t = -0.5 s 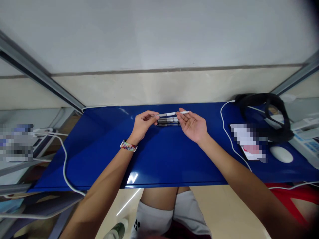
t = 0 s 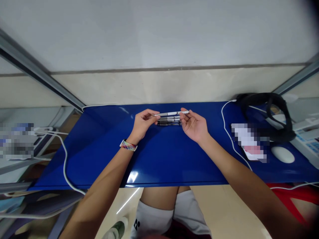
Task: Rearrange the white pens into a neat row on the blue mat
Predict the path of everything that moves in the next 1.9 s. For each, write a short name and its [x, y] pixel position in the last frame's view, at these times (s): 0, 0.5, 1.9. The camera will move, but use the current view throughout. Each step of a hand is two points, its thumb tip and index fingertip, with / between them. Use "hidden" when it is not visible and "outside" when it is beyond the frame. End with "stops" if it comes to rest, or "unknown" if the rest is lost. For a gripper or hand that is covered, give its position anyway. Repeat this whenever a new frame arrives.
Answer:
right hand: [188, 111]/[183, 108] [187, 111]/[183, 108] [180, 116]/[176, 110]

